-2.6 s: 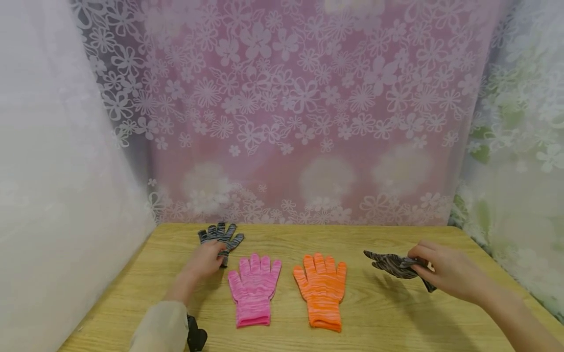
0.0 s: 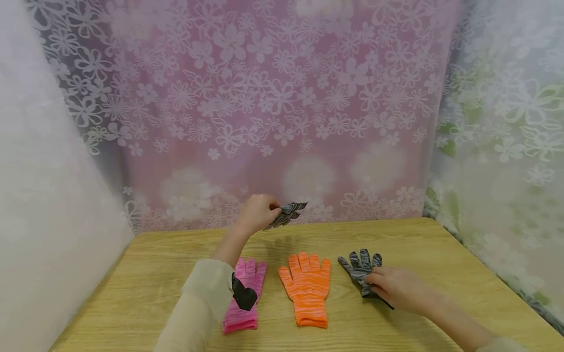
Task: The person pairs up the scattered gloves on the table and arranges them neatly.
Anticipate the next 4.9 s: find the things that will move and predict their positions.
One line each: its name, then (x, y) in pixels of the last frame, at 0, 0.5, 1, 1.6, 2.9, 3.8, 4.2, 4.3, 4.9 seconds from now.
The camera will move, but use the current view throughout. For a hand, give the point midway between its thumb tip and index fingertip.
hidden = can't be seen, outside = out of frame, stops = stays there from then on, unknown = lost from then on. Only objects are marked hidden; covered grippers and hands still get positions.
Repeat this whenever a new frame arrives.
black and grey striped knit glove: (287, 213) (308, 225) (324, 226) (358, 236) (362, 266) (367, 274) stops
left hand: (287, 209) (308, 220) (322, 225) (352, 237) (383, 292) (380, 313) (381, 317) (380, 317) (387, 321)
right hand: (373, 287) (370, 299) (372, 305) (387, 319) (402, 317) (403, 315) (390, 313) (390, 313) (388, 295)

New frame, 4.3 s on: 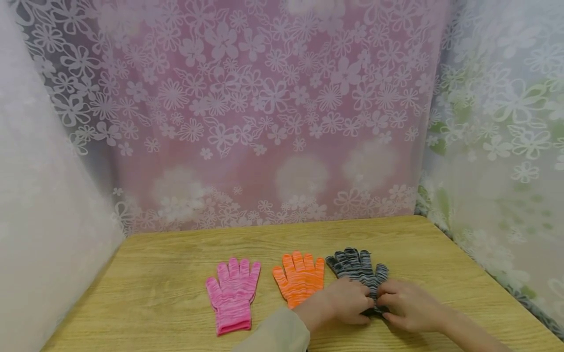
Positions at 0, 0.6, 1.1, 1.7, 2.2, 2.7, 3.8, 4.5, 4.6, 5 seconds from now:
right hand: (383, 311) (381, 292) (384, 269) (384, 266) (386, 265) (383, 273) (369, 256) (371, 255) (371, 257) (372, 260)

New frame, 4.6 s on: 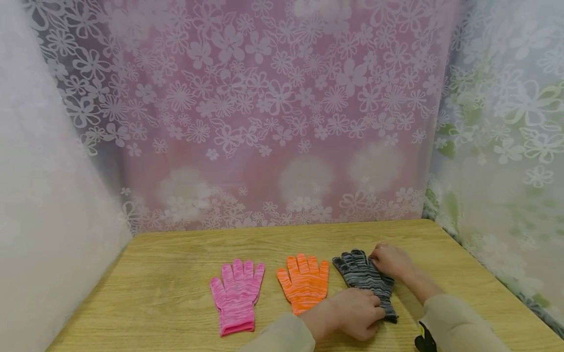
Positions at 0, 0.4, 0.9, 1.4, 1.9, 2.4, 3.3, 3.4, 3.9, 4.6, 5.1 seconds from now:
right hand: (376, 260) (378, 263) (383, 276) (372, 259) (367, 261) (366, 258) (370, 266) (370, 267) (369, 269) (374, 265) (366, 266)

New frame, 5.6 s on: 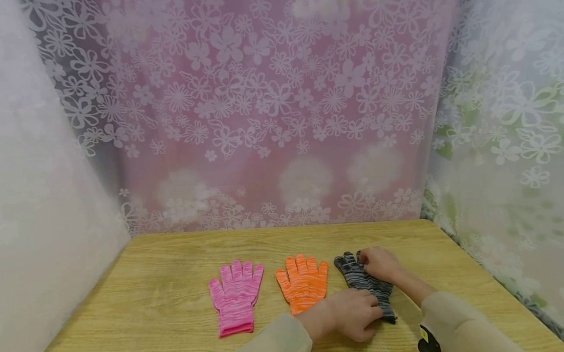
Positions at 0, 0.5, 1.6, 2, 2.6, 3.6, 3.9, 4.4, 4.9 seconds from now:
right hand: (369, 264) (372, 268) (382, 255) (382, 255) (380, 255) (390, 270) (393, 273) (395, 271) (391, 281)

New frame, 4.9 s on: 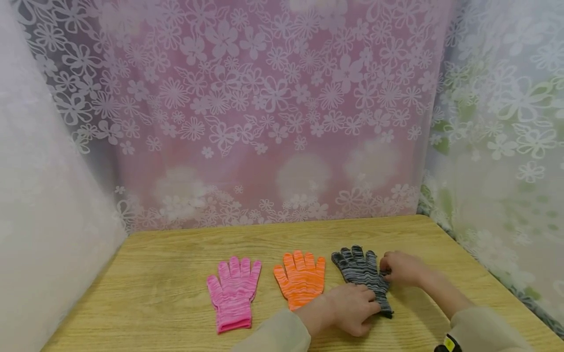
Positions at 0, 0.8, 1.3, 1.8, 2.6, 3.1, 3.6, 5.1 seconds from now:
left hand: (379, 318) (376, 314) (346, 270) (344, 269) (345, 269) (346, 269) (352, 269) (376, 326)
right hand: (388, 277) (383, 287) (382, 302) (382, 302) (384, 301) (383, 302) (383, 297) (354, 256)

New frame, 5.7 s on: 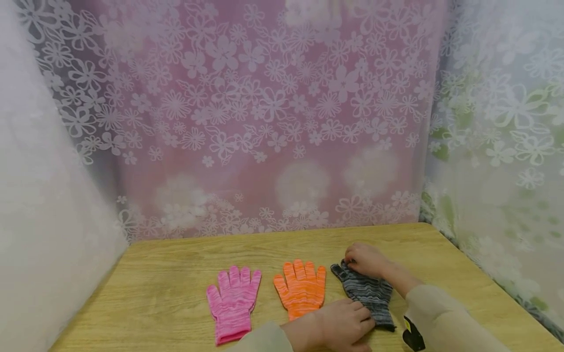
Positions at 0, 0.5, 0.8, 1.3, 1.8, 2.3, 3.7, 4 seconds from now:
right hand: (352, 263) (353, 262) (355, 264) (355, 266) (361, 260) (363, 258) (368, 264) (372, 259)

